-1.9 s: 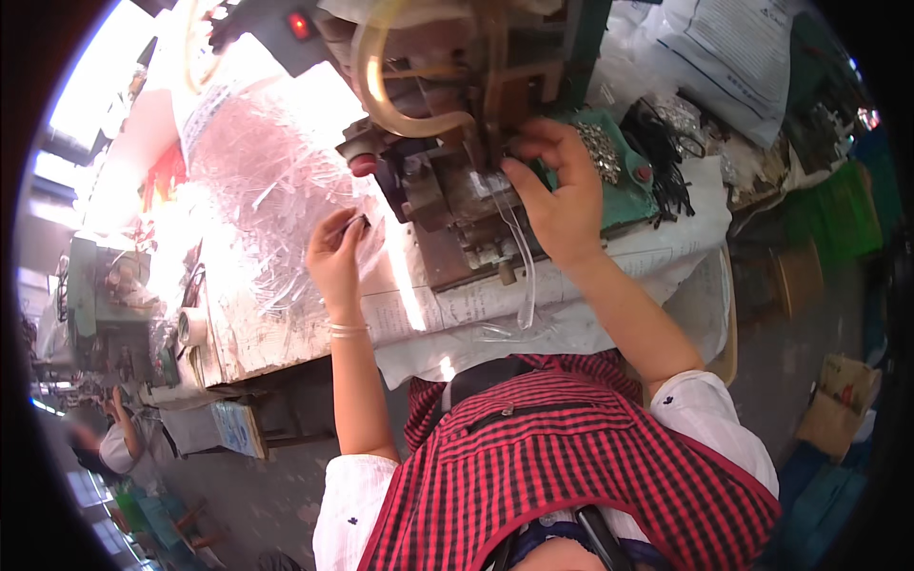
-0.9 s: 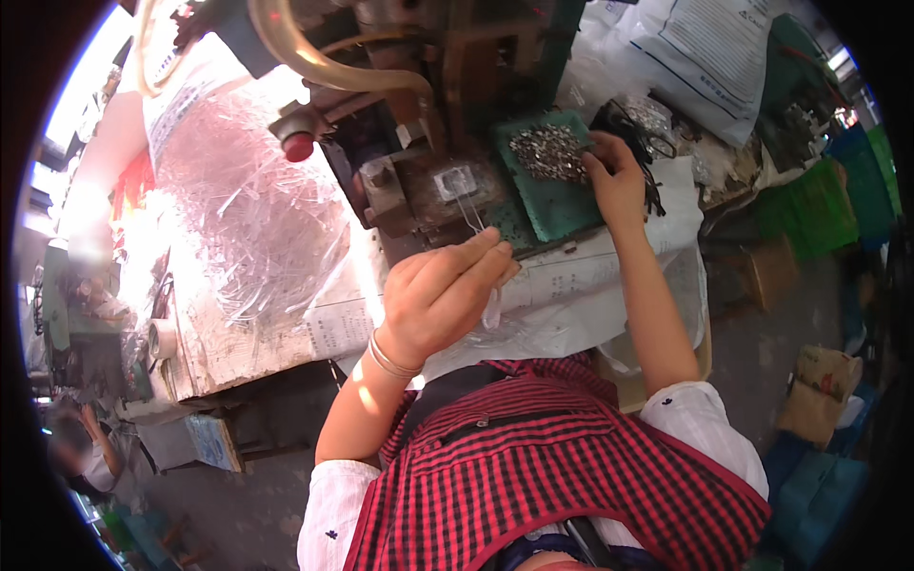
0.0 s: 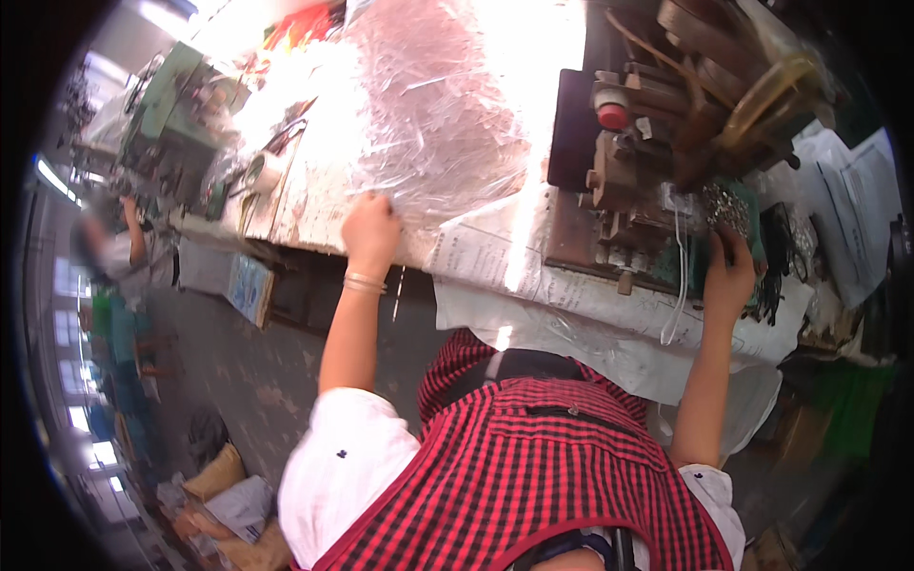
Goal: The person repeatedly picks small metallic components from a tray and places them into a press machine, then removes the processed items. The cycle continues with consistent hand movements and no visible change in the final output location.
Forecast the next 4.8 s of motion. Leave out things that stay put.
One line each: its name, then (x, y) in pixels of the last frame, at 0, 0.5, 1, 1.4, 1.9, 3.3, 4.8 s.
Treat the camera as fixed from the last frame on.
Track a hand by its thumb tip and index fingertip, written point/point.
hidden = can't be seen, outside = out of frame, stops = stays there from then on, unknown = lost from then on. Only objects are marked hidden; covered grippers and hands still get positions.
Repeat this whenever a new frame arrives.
clear plastic strip: hidden (341, 181) (477, 158) (592, 243) (645, 286) (668, 280) hidden
clear plastic strip: hidden hidden hidden hidden hidden (377, 145) (677, 281)
left hand: (397, 213)/(385, 214) (347, 184)/(344, 186) (495, 147)/(503, 146) (645, 231)/(657, 225) (664, 249)/(682, 245) (378, 153)/(376, 155) (669, 276)/(684, 266)
right hand: (718, 239)/(722, 227) (738, 277)/(741, 266) (683, 196)/(706, 180) (679, 231)/(709, 169) (716, 260)/(723, 250) (717, 216)/(722, 205) (711, 266)/(720, 262)

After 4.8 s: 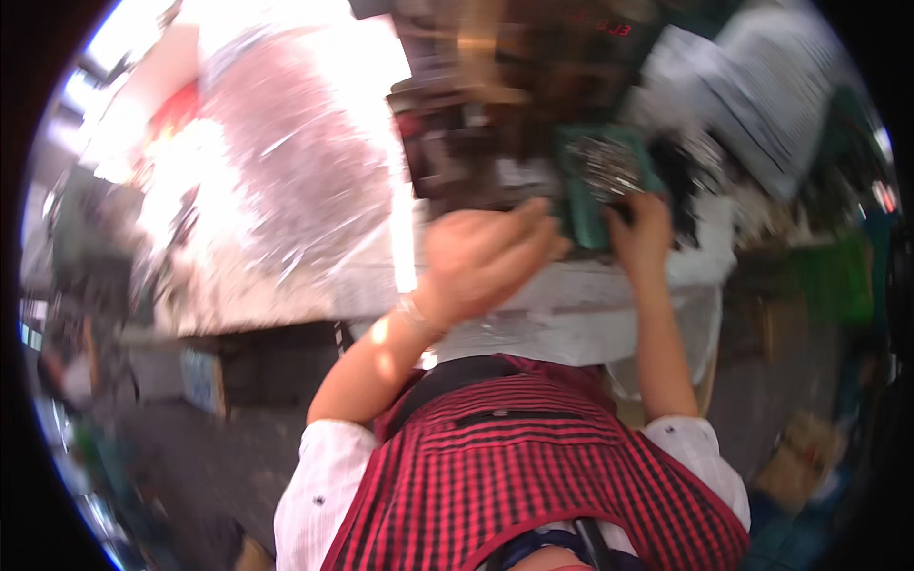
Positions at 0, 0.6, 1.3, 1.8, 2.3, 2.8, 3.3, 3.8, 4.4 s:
clear plastic strip: hidden hidden (338, 178) (303, 212) (537, 264) (539, 256) (539, 256) (539, 256) hidden
clear plastic strip: hidden hidden hidden hidden hidden hidden hidden (337, 181) (433, 266)
left hand: (546, 245)/(552, 231) (330, 199)/(328, 208) (363, 185)/(356, 198) (351, 180)/(321, 173) (547, 226)/(541, 217) (443, 278)/(445, 268) (356, 209)/(353, 199) (343, 193)/(342, 192) (484, 231)/(477, 219)
right hand: (613, 212)/(622, 204) (620, 188)/(620, 178) (602, 189)/(603, 175) (517, 163)/(547, 115) (634, 186)/(639, 166) (616, 211)/(618, 204) (617, 200)/(612, 190) (585, 180)/(587, 161) (520, 184)/(551, 117)

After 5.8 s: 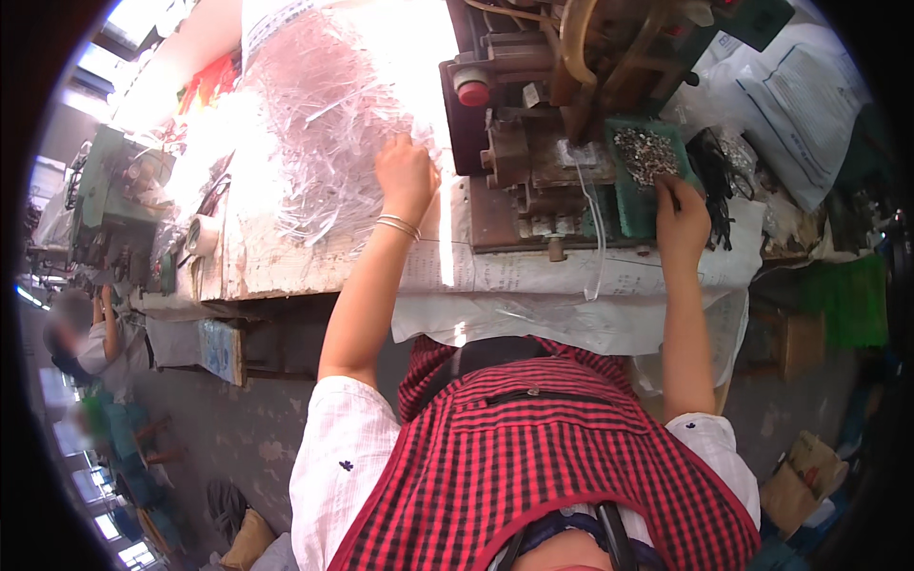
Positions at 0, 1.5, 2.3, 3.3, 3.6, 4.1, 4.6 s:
clear plastic strip: hidden hidden hidden (373, 168) (497, 233) (457, 87) (387, 178)
left hand: (423, 159)/(418, 163) (594, 223)/(601, 214) (315, 154)/(301, 162) (389, 164)/(395, 167) (531, 205)/(520, 191) (460, 75)/(449, 62) (414, 162)/(418, 156)
right hand: (663, 188)/(664, 178) (657, 206)/(659, 193) (658, 177)/(655, 167) (587, 145)/(609, 119) (583, 136)/(607, 102) (626, 135)/(618, 117) (665, 139)/(664, 125)

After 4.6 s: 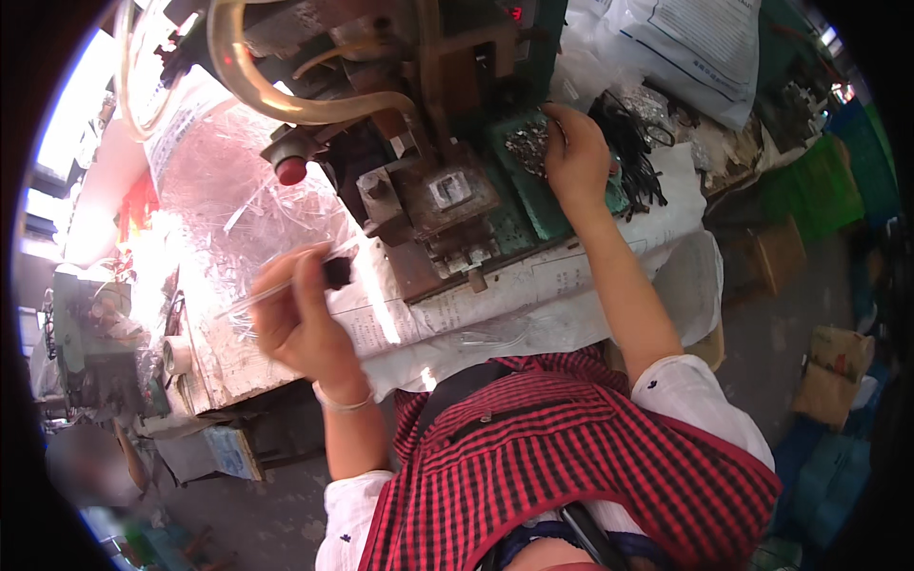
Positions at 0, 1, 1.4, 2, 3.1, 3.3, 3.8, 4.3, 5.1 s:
clear plastic strip: (286, 283) (297, 291) (285, 193) (285, 257) (279, 198) (285, 202) (492, 274) stops
left hand: (304, 259)/(304, 254) (278, 279)/(279, 284) (311, 175)/(293, 171) (287, 242)/(274, 237) (306, 177)/(288, 175) (319, 189)/(297, 186) (493, 238)/(487, 241) (465, 302)/(458, 281) (313, 259)/(313, 251)
right hand: (553, 126)/(548, 112) (526, 156)/(527, 146) (446, 181)/(468, 125) (434, 185)/(460, 130) (442, 181)/(471, 121) (446, 187)/(463, 123) (570, 158)/(573, 142) (501, 202)/(500, 194) (605, 206)/(603, 195)

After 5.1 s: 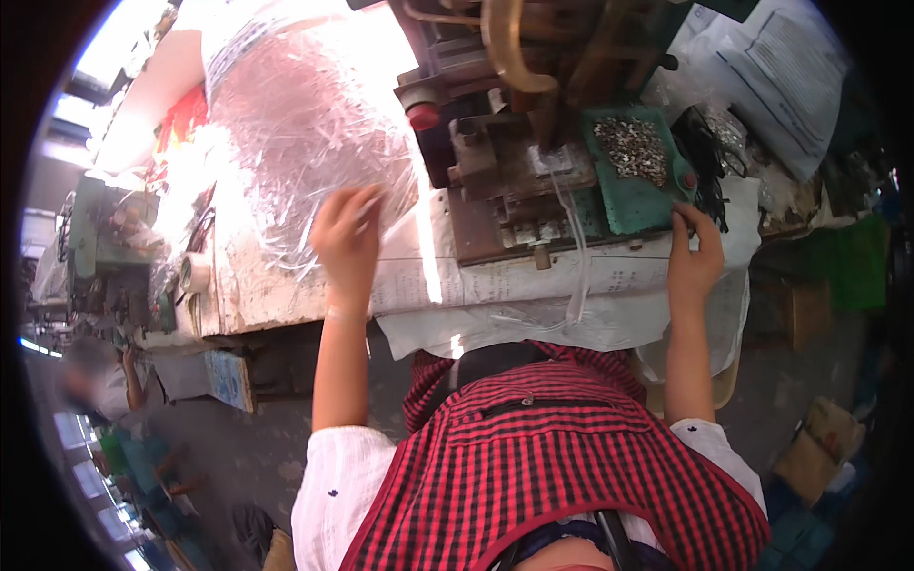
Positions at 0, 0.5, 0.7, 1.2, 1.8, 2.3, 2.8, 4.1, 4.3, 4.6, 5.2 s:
clear plastic strip: (366, 208) (328, 213) (359, 218) (571, 250) (581, 243) (581, 243) (581, 243) hidden hidden hidden hidden
left hand: (367, 196)/(370, 188) (349, 198)/(346, 189) (392, 203)/(376, 189) (577, 230)/(579, 225) (512, 262)/(511, 242) (349, 229)/(337, 219) (345, 193)/(341, 195) (581, 232)/(584, 224) (503, 265)/(501, 240) (289, 279)/(282, 281) (308, 268)/(311, 255)
right hand: (676, 216)/(676, 205) (563, 146)/(581, 116) (555, 142)/(581, 98) (647, 183)/(639, 160) (657, 190)/(659, 181) (640, 176)/(639, 165) (637, 181)/(635, 168) (649, 192)/(656, 183) (660, 187)/(663, 184) (668, 174)/(664, 162) (685, 209)/(684, 196)

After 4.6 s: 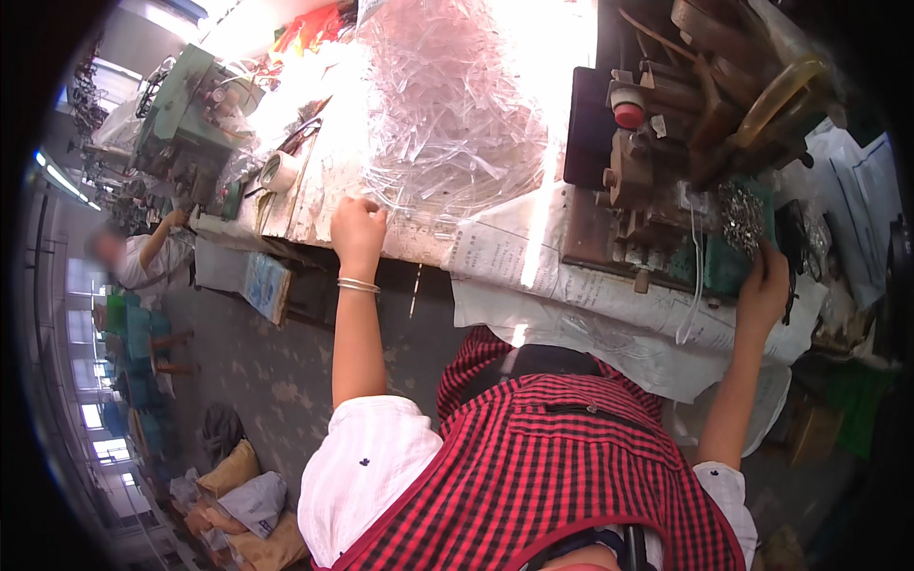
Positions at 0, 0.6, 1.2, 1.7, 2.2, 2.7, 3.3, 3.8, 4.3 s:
clear plastic strip: hidden (427, 210) (537, 164) (698, 284) (697, 284) (697, 284) (697, 284) (697, 284) hidden
clear plastic strip: hidden hidden hidden hidden hidden hidden (474, 153) (476, 161) (649, 277)
left hand: (383, 212)/(375, 211) (421, 207)/(426, 197) (546, 156)/(563, 139) (676, 265)/(702, 264) (649, 295)/(669, 280) (444, 152)/(444, 139) (503, 136)/(510, 129) (536, 164)/(532, 154) (684, 263)/(696, 261)
right hand: (760, 254)/(760, 242) (763, 290)/(766, 279) (700, 193)/(725, 171) (771, 226)/(788, 208) (739, 254)/(744, 251) (746, 235)/(746, 226) (736, 236)/(740, 225) (695, 190)/(721, 164) (765, 237)/(780, 218)

